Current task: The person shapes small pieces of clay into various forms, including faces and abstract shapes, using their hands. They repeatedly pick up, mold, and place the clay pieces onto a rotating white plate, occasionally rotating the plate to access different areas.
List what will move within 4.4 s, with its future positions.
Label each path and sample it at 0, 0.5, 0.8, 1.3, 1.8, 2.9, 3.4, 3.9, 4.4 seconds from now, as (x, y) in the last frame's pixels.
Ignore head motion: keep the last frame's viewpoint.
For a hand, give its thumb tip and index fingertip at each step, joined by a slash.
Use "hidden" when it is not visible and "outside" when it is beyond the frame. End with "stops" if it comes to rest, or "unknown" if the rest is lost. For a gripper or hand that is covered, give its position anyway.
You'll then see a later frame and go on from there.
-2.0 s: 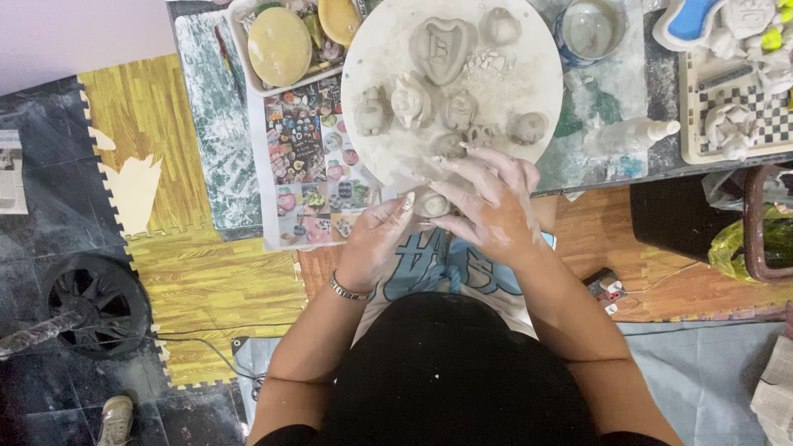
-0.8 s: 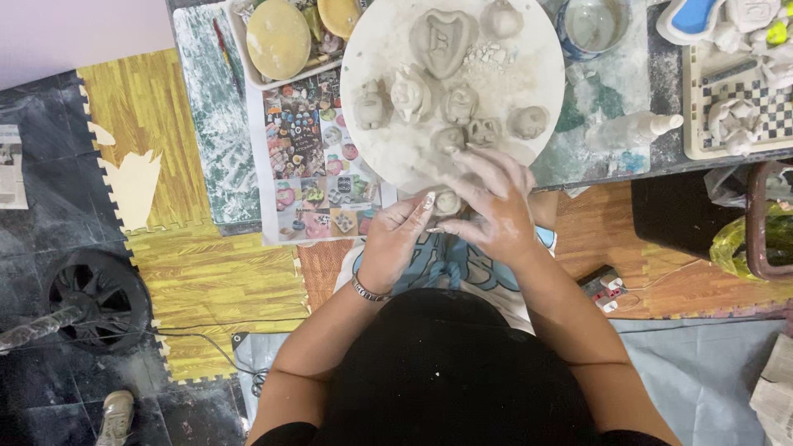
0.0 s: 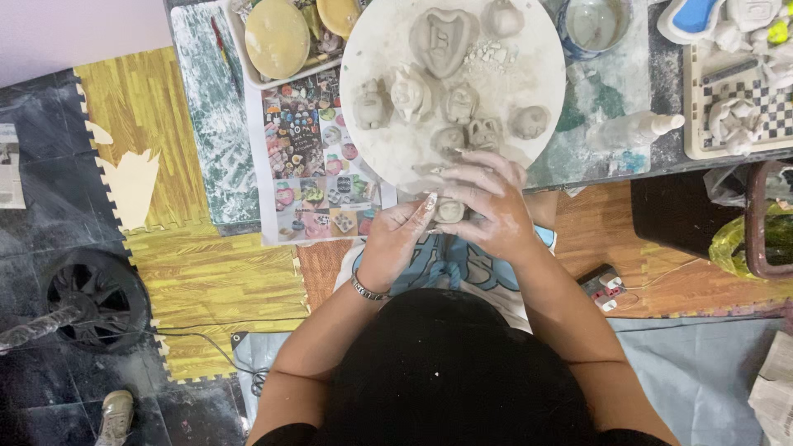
eye-shaped clay piece: (449, 211) (443, 204) (439, 201) (433, 201) (419, 175) (538, 106) stops
left hand: (428, 208)/(440, 216) (423, 204)/(437, 210) (420, 201)/(434, 206) (415, 202)/(429, 203) (346, 189)/(347, 172) (352, 193)/(338, 167) (352, 192)/(337, 166) (389, 206)/(375, 171) (432, 240)/(431, 204)
right hand: (426, 233)/(431, 182) (440, 229)/(440, 171) (427, 235)/(443, 158) (418, 226)/(421, 163) (429, 192)/(425, 154) (455, 159)/(454, 126) (456, 148)/(457, 135) (508, 121)/(512, 93) (535, 129)/(560, 94)

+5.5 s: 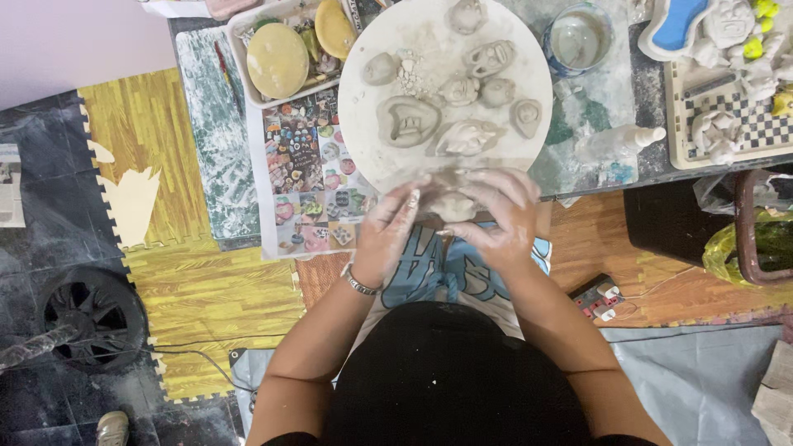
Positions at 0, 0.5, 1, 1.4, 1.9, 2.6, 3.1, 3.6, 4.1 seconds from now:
oval clay figure with nubs: (449, 204) (442, 203) (445, 210) (446, 197) (459, 183) (409, 20) stops
smooth round clay piece: (380, 68) (380, 68) (380, 68) (380, 68) (380, 68) (380, 68) (380, 68) (380, 68) (510, 134)
left hand: (415, 204)/(423, 186) (417, 204)/(441, 198) (416, 214)/(431, 202) (407, 214)/(417, 197) (407, 214)/(383, 179) (335, 181)/(281, 152) (346, 193)/(299, 163) (395, 213)/(345, 168) (400, 212)/(341, 164)
right hand: (437, 230)/(461, 184) (425, 228)/(444, 176) (430, 226)/(444, 187) (430, 207)/(447, 172) (439, 202)/(467, 163) (521, 175)/(557, 149) (518, 172)/(553, 134) (512, 167)/(547, 118) (501, 159)/(526, 117)

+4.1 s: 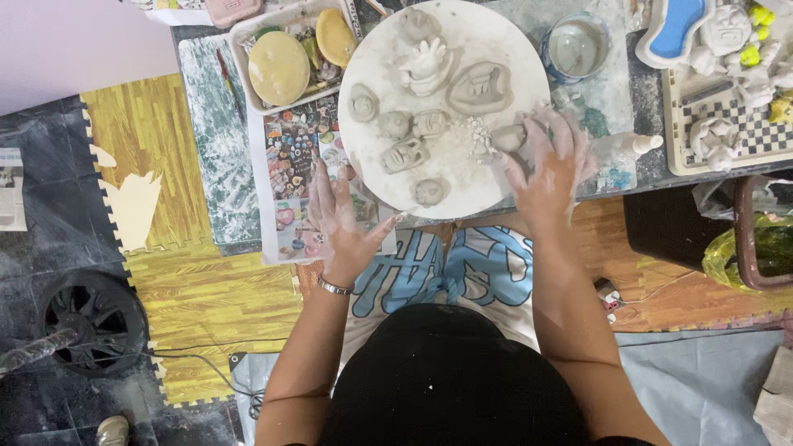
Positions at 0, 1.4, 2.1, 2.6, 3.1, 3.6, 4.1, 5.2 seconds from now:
oval clay figure with nubs: (419, 25) (419, 25) (419, 25) (419, 25) (419, 25) (419, 25) (505, 161) (443, 184)
smooth round clay piece: (508, 138) (457, 130) (462, 117) (468, 91) stops
left hand: (399, 215)/(340, 167) (393, 216)/(351, 171) (392, 215)/(353, 170) (394, 210)/(378, 171) (342, 152)/(301, 120) (409, 213)/(368, 166) (392, 192)/(333, 151) (398, 204)/(347, 164)
right hand: (499, 162)/(524, 121) (460, 149)/(460, 108) (467, 150)/(481, 92) (516, 155)/(531, 116) (528, 158)/(544, 125) (527, 157)/(548, 119) (492, 183)/(518, 140) (440, 210)/(463, 168)

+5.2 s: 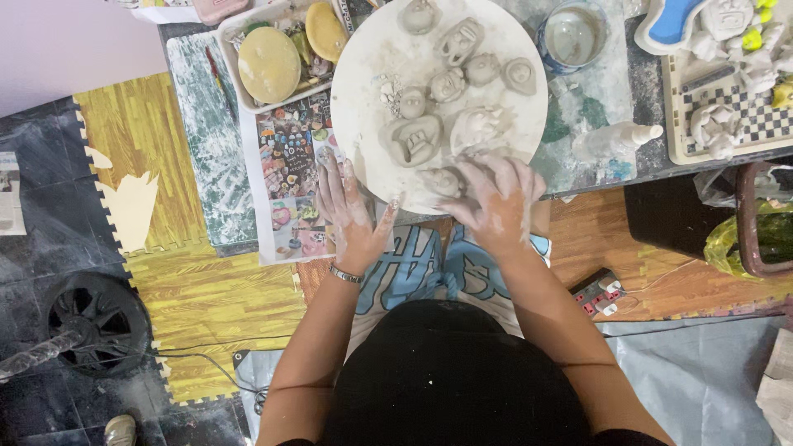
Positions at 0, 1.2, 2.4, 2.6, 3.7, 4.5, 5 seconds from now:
oval clay figure with nubs: (442, 183) (376, 40) stops
skull-like clay face: (460, 42) (460, 42) (460, 42) (460, 42) (458, 156) (454, 204) (455, 206)
left hand: (397, 200)/(344, 161) (411, 206)/(362, 161) (421, 209)/(370, 172) (422, 215)/(382, 175) (419, 224)/(403, 190) (427, 220)/(432, 189) (410, 213)/(409, 176)
right hand: (440, 206)/(463, 163) (499, 173)/(525, 125) (455, 180)/(491, 129) (428, 182)/(466, 133) (441, 171)/(474, 131) (437, 228)/(470, 181) (442, 231)/(470, 187)

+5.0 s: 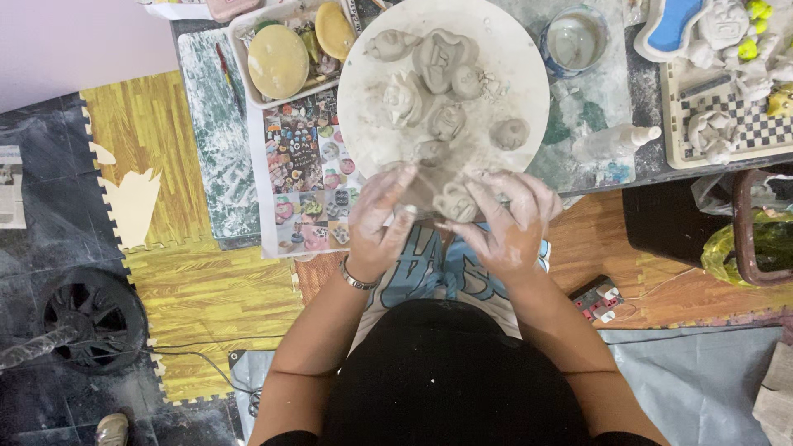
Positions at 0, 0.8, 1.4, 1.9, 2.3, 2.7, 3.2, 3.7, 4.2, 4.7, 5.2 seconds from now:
skull-like clay face: (456, 202) (460, 164) (456, 154) (473, 132) (483, 123) (483, 122) (478, 125) (488, 136) (496, 26) stops
left hand: (413, 207)/(412, 171) (374, 187)/(347, 152) (333, 150)/(294, 114) (333, 160)/(309, 128) (347, 175)/(331, 136) (346, 169)/(326, 130) (341, 162)/(338, 130) (346, 163)/(337, 128) (357, 166)/(341, 128) (397, 176)/(343, 129) (360, 177)/(303, 147)
right hand: (443, 226)/(471, 183) (454, 170)/(479, 135) (459, 152)/(488, 121) (467, 139)/(503, 110) (458, 134)/(499, 108) (459, 142)/(499, 112) (457, 144)/(500, 117) (470, 159)/(508, 128) (475, 180)/(515, 143) (495, 195)/(528, 164) (481, 199)/(508, 168)

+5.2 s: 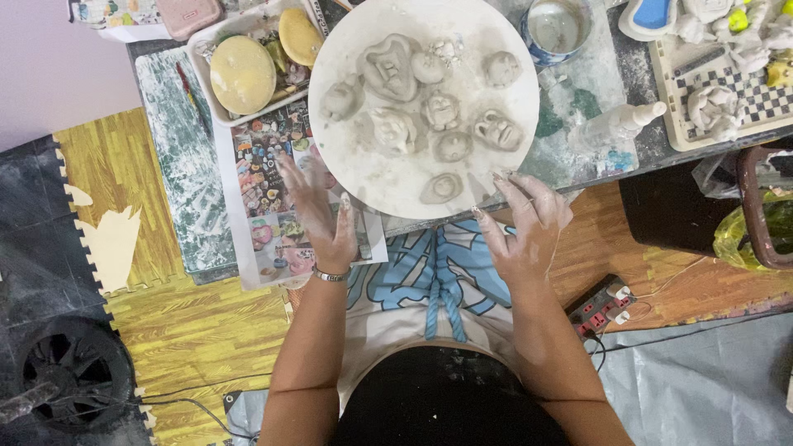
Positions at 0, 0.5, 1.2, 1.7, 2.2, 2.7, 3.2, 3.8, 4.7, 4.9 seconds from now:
pale clay flower figurine: (393, 130) (393, 130) (451, 144) (460, 143) (494, 146) (470, 141) (477, 160) (459, 165) (521, 164) (522, 173)
left hand: (347, 202)/(284, 177) (317, 200)/(281, 178) (334, 202)/(299, 167) (334, 196)/(299, 164) (336, 198)/(297, 162) (338, 200)/(302, 164) (336, 196)/(318, 166) (337, 197)/(317, 167) (342, 196)/(317, 163) (346, 201)/(323, 165)
right hand: (473, 214)/(498, 181) (474, 213)/(506, 180) (457, 180)/(478, 118) (453, 156)/(480, 116) (523, 122)/(492, 116) (498, 151)/(480, 106) (524, 157)/(485, 132) (506, 135)/(451, 132) (558, 155)/(513, 122) (554, 172)/(515, 145)

